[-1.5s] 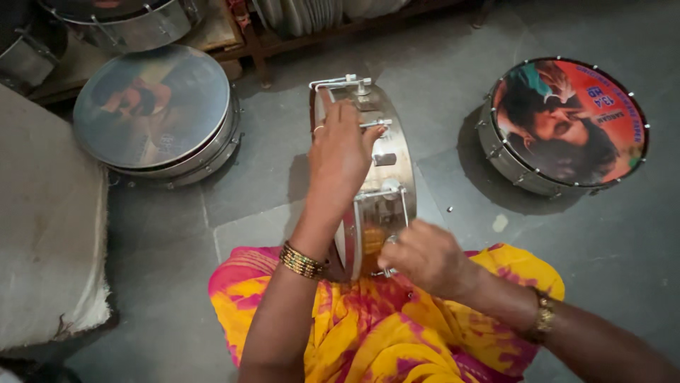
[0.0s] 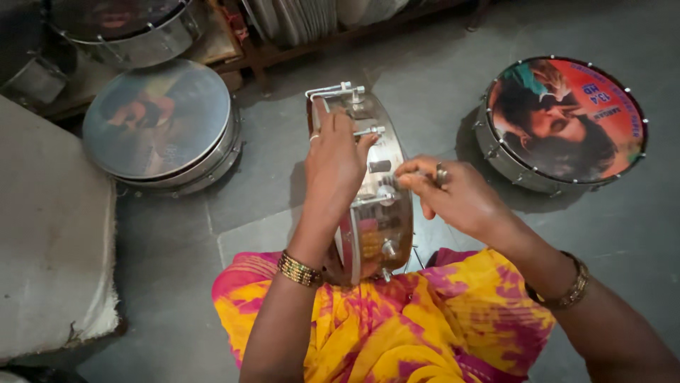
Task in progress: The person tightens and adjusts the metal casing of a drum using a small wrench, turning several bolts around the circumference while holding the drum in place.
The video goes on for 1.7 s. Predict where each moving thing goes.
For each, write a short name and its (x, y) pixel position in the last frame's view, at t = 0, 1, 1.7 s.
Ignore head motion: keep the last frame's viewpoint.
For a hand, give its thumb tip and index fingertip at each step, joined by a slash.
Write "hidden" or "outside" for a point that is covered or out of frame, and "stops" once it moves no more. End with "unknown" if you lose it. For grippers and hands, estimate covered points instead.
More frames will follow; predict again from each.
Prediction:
small metal wrench: (391, 181) (422, 206) hidden
right hand: (407, 182)/(399, 181) (428, 171)/(429, 153) (435, 219)/(432, 219)

